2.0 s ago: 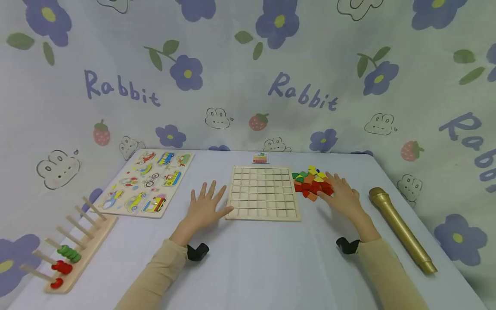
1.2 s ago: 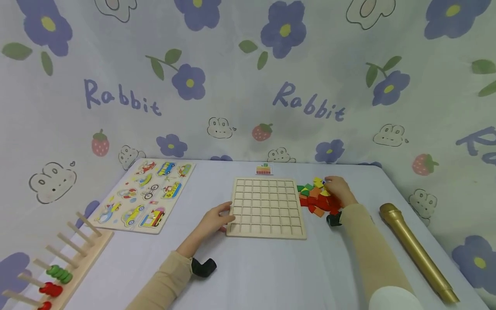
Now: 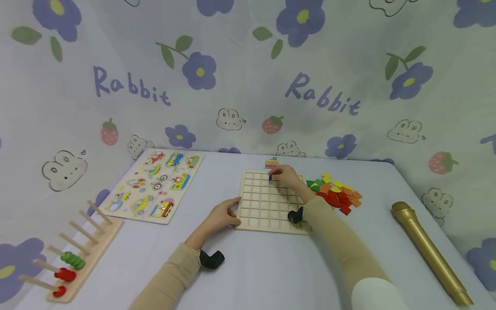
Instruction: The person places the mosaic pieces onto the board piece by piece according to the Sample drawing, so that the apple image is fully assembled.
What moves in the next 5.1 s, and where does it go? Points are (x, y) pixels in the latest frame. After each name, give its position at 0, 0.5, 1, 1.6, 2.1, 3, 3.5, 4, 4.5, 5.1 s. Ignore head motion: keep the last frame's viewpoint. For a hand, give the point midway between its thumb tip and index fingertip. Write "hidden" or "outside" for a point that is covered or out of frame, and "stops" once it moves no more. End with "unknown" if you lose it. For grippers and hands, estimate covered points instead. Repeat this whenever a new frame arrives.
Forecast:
green mosaic piece: (310, 183) (310, 183) (310, 183) (310, 183) (311, 182) (294, 172) (274, 171) (274, 177) stops
right hand: (267, 176) (259, 179) (258, 179) (303, 174) (306, 183) (290, 170) (271, 171) (270, 175) (272, 174) (311, 172)

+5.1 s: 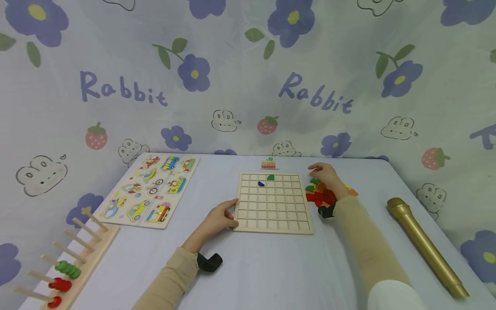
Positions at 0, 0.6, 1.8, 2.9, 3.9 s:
green mosaic piece: (315, 182) (315, 181) (278, 177) stops
right hand: (306, 172) (311, 181) (275, 175) (304, 174) (304, 181)

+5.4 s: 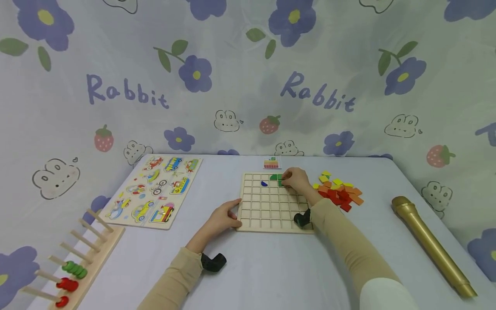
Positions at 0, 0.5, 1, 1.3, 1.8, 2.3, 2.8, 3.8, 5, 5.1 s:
green mosaic piece: hidden hidden (326, 175) (325, 177) (324, 176) (289, 174) (273, 183) stops
yellow mosaic piece: (326, 173) (326, 173) (326, 173) (326, 173) (326, 173) (326, 173) (326, 173) hidden (316, 170) (310, 168)
right hand: (279, 181) (305, 175) (325, 177) (322, 178) (321, 175) (288, 173) (270, 180) (308, 173) (311, 169) (305, 167)

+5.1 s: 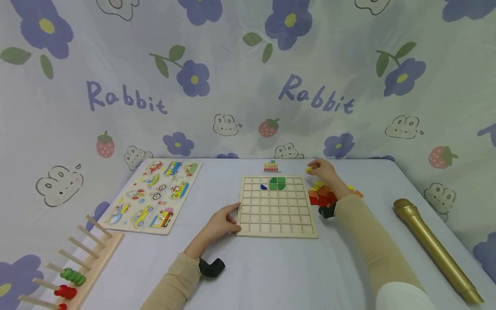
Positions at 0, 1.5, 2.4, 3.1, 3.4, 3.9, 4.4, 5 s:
yellow mosaic piece: (309, 171) (247, 194) stops
yellow mosaic piece: (338, 184) (338, 184) (338, 184) (338, 184) (339, 184) (325, 176) (266, 188) (256, 193)
right hand: (305, 170) (243, 194) (291, 182) (342, 182) (336, 185) (321, 176) (264, 186) (253, 194)

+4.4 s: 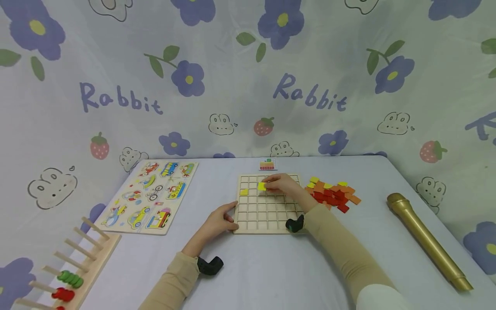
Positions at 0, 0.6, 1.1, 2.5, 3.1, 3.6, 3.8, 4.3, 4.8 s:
yellow mosaic piece: (262, 186) (252, 191) stops
yellow mosaic piece: (343, 184) (343, 184) (343, 184) (344, 183) (315, 176) (265, 186) (262, 189) stops
right hand: (260, 184) (250, 192) (254, 189) (342, 184) (311, 176) (261, 185) (258, 190) (258, 190) (297, 178)

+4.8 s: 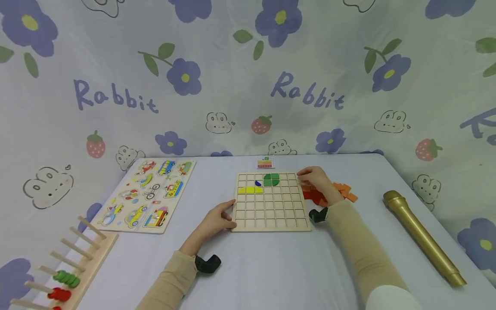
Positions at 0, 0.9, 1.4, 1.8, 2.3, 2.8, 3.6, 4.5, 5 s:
yellow mosaic piece: (309, 183) (310, 182) (298, 173) (273, 183) (268, 189) stops
yellow mosaic piece: (312, 178) (312, 178) (312, 178) (312, 178) (312, 178) (312, 178) (311, 177) (281, 185) (277, 190)
right hand: (294, 177) (307, 184) (292, 175) (268, 182) (264, 189) (267, 186) (306, 176) (277, 183) (274, 189)

